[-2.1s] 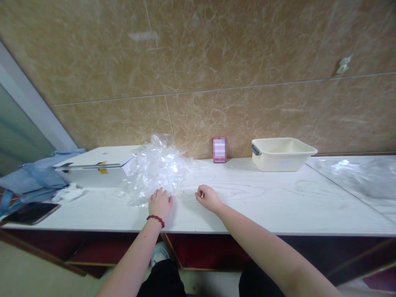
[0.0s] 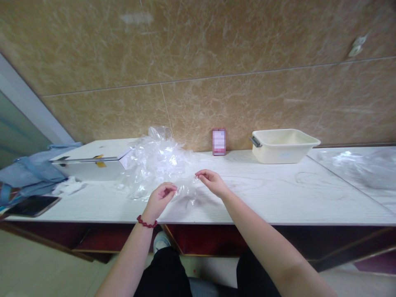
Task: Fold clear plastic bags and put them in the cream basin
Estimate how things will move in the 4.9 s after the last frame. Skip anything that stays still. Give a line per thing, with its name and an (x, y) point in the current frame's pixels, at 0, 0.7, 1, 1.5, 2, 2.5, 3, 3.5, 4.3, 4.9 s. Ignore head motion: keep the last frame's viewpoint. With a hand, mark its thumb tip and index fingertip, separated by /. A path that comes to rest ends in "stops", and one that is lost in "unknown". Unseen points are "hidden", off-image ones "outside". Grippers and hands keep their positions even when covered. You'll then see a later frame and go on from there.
clear plastic bag: (187, 192) (196, 202) (206, 191) (226, 183) (224, 167) (226, 146) (223, 150) (225, 170) (226, 175) (227, 176)
left hand: (175, 192)/(175, 192) (191, 182)/(182, 168) (200, 174)/(199, 163) (214, 177)/(208, 160) (222, 145)/(222, 146) (213, 136)/(216, 133) (207, 148)/(212, 144) (223, 184)/(224, 185) (227, 189)/(232, 185) (228, 190)/(232, 186)
right hand: (200, 176)/(196, 175) (206, 176)/(207, 175) (224, 169)/(225, 168) (238, 149)/(239, 149) unknown

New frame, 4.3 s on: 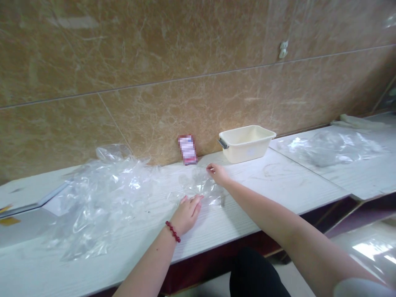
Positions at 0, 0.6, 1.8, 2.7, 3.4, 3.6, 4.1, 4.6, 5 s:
clear plastic bag: (198, 186) (198, 189) (199, 187) (197, 188) (195, 188) (195, 189) (194, 189) (191, 190) (190, 191)
left hand: (199, 204)/(205, 197) (200, 206)/(205, 199) (203, 211)/(207, 206) (209, 219)/(217, 212) (209, 219)/(217, 212) (209, 218)/(216, 212) (215, 229)/(217, 215) (207, 221)/(208, 205) (199, 216)/(193, 197)
right hand: (208, 169)/(207, 169) (207, 177)/(208, 175) (214, 170)/(215, 165) (199, 175)/(200, 167) (184, 186)/(182, 180) (180, 194)/(181, 183) (167, 191)/(177, 175) (196, 165)/(194, 162) (197, 192)/(199, 179)

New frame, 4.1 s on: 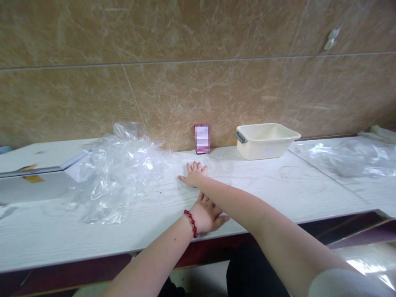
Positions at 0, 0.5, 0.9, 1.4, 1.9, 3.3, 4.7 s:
clear plastic bag: (207, 178) (205, 179) (202, 180) (197, 182) (197, 183) (200, 184) (204, 184)
left hand: (228, 219)/(229, 207) (222, 210)/(222, 195) (212, 204)/(205, 186) (181, 178)/(178, 173) (180, 180)/(180, 184) (195, 172)/(194, 173) (198, 195)/(198, 181)
right hand: (178, 176)/(189, 163) (211, 155)/(209, 152) (209, 182)/(212, 170) (210, 168)/(212, 161) (205, 175)/(203, 174) (203, 184)/(196, 176) (213, 179)/(209, 183)

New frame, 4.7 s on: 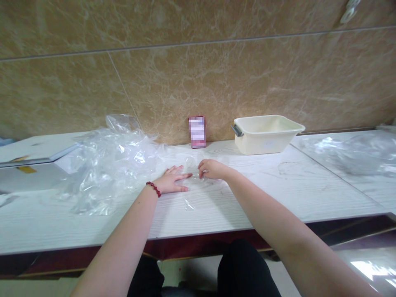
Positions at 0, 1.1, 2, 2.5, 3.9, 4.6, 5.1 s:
clear plastic bag: (195, 179) (195, 179) (198, 178) (201, 176) (210, 169) (213, 173) (213, 173)
left hand: (187, 190)/(190, 175) (184, 197)/(189, 174) (197, 190)/(196, 171) unknown
right hand: (205, 174)/(200, 178) (207, 179)/(204, 173) (214, 161)/(213, 161) (227, 160)/(228, 160) (216, 168)/(212, 156) (221, 168)/(218, 166) (221, 171)/(216, 167)

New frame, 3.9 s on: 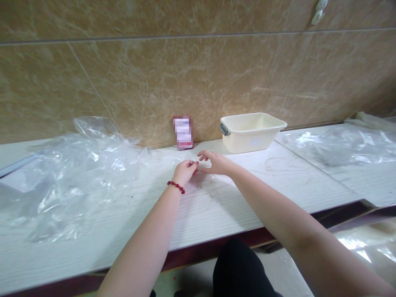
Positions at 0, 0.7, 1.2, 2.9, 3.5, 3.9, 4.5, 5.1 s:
clear plastic bag: (198, 172) (202, 175) (202, 175) (202, 177) (201, 177) (201, 176) (201, 173) (194, 182)
left hand: (198, 162)/(198, 166) (194, 171)/(196, 169) (192, 172)/(196, 168) (205, 180)/(198, 172) (206, 181)/(196, 171) (207, 181)/(199, 171) (201, 175)/(194, 167) (172, 210)/(177, 199)
right hand: (204, 171)/(200, 158) (210, 170)/(206, 167) (209, 173)/(205, 169) (209, 163)/(205, 161) (205, 165)/(203, 158) (208, 174)/(204, 166) (209, 172)/(205, 161) (224, 210)/(217, 206)

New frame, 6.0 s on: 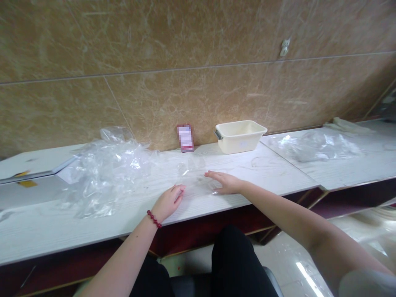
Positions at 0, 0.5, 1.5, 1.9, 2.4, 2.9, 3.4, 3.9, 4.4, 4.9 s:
left hand: (184, 194)/(188, 191) (183, 201)/(187, 193) (180, 184)/(179, 182) (181, 178)/(180, 179) (181, 175)/(180, 178) (177, 185)/(173, 181) (180, 187)/(176, 181) (181, 190)/(177, 185) (180, 193)/(178, 186) (174, 181)/(171, 176)
right hand: (216, 195)/(206, 176) (211, 191)/(201, 188) (208, 181)/(208, 181) (206, 176)/(207, 176) (207, 173)/(208, 173) (208, 176)/(210, 171) (209, 177)/(208, 172) (211, 181)/(211, 174) stops

